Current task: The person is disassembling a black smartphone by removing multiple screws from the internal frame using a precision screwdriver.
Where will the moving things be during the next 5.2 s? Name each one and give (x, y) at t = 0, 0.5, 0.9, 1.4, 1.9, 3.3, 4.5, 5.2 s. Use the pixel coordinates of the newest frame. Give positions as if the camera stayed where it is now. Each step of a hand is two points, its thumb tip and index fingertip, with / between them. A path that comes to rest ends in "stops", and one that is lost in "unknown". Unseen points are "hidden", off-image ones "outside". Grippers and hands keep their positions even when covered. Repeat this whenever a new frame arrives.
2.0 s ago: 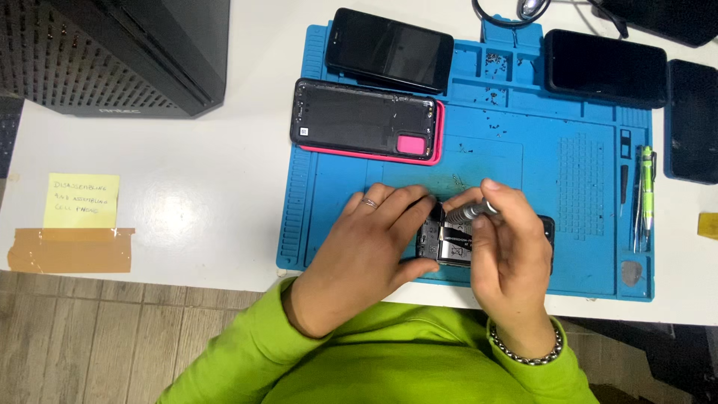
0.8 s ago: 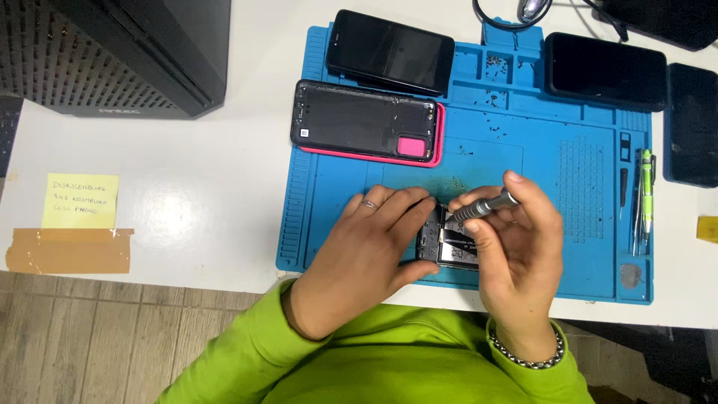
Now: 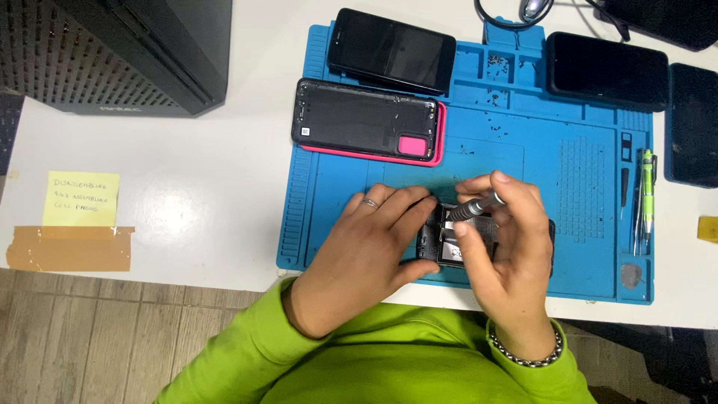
silver precision screwdriver: (472, 208) (467, 211) (469, 208) (474, 205) (473, 209) (480, 208) (487, 202) (498, 196)
right hand: (472, 224)/(495, 180) (447, 233)/(483, 185) (458, 231)/(493, 181) (461, 222)/(496, 175) (482, 226)/(494, 178) (465, 224)/(512, 182) (467, 218)/(519, 169) (480, 204)/(543, 160)

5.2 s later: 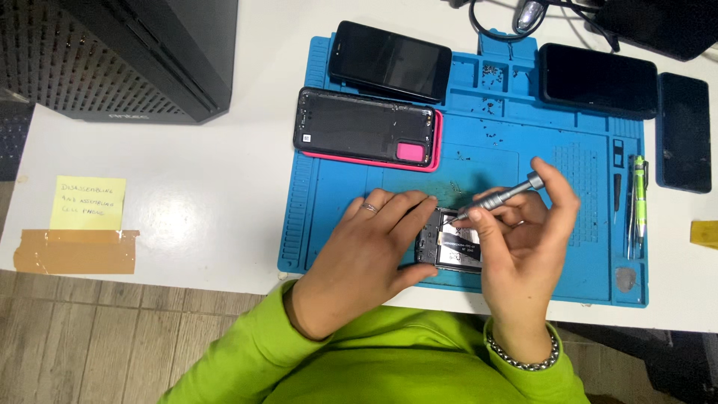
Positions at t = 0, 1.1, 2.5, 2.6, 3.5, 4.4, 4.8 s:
silver precision screwdriver: (492, 200) (494, 199) (495, 197) (498, 198) (575, 210) (508, 313) (488, 311)
left hand: (437, 273)/(432, 202) (439, 274)/(427, 204) (440, 273)/(428, 207) (440, 272)/(429, 206) (464, 178)/(452, 189) (433, 271)/(454, 216) (433, 272)/(452, 218)
right hand: (476, 208)/(535, 165) (473, 209)/(531, 165) (479, 206)/(533, 166) (480, 207)/(535, 165) (552, 215)/(643, 189) (476, 305)/(509, 294) (458, 313)/(487, 301)

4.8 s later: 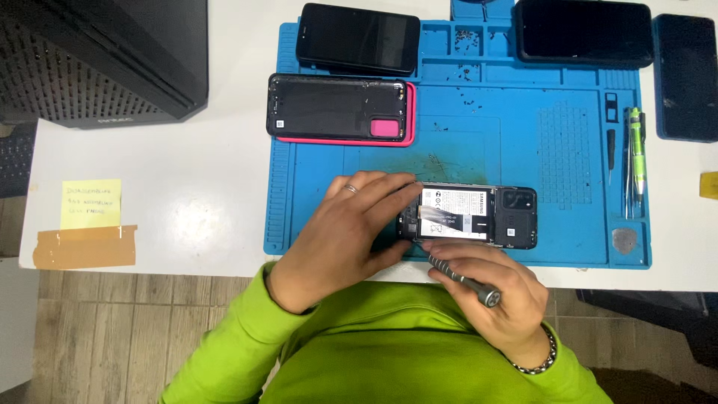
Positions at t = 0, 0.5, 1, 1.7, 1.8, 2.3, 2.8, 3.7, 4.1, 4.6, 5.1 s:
silver precision screwdriver: (458, 276) (453, 286) (474, 290) (514, 246) (530, 240) (594, 175) (551, 154) (525, 161) (518, 164) stops
small black speaker module: (408, 218) (408, 214) (392, 196) (364, 164) (359, 160) (344, 157) stops
opened black smartphone with exposed battery: (468, 215) (468, 215) (468, 215) (468, 215) (468, 215) (466, 214) (445, 219) stops
left hand: (409, 244)/(422, 188) (410, 243)/(421, 186) (400, 216)/(401, 193) (367, 174)/(367, 161) (357, 163)/(362, 153) (460, 254)/(466, 196) (441, 251)/(447, 202) (481, 248)/(484, 204) (481, 245)/(486, 201) (478, 247)/(482, 202) (478, 251)/(482, 204)
right hand: (430, 280)/(455, 266) (424, 284)/(446, 272) (439, 284)/(466, 276) (485, 253)/(567, 227) (498, 244)/(604, 224) (578, 185)/(686, 130) (525, 172)/(596, 115) (504, 182)/(555, 123) (514, 179)/(523, 129) (497, 185)/(529, 131) (498, 179)/(537, 126)

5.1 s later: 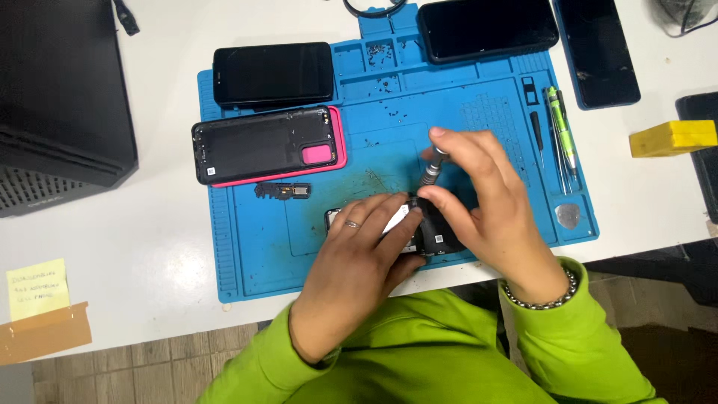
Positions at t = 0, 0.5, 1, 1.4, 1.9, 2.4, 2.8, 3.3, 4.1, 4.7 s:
right hand: (422, 188)/(438, 134) (432, 190)/(432, 137) (443, 186)/(423, 141) (443, 188)/(425, 143) (425, 191)/(438, 130) (440, 183)/(446, 120) (428, 189)/(440, 129) (439, 185)/(439, 130) (442, 187)/(431, 137) (453, 189)/(430, 141)

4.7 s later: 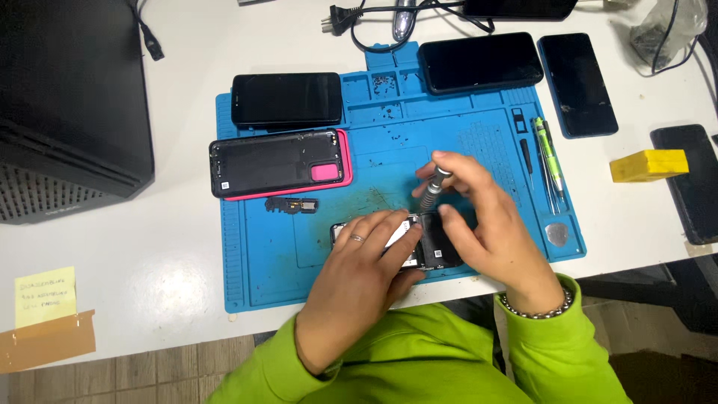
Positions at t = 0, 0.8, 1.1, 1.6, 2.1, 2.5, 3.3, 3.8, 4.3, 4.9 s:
right hand: (452, 204)/(432, 160) (449, 206)/(427, 168) (432, 207)/(446, 155) (433, 207)/(449, 156) (428, 202)/(447, 149) (437, 200)/(449, 152) (437, 202)/(447, 154) (438, 202)/(448, 154) (438, 203)/(445, 155) (444, 200)/(440, 157)

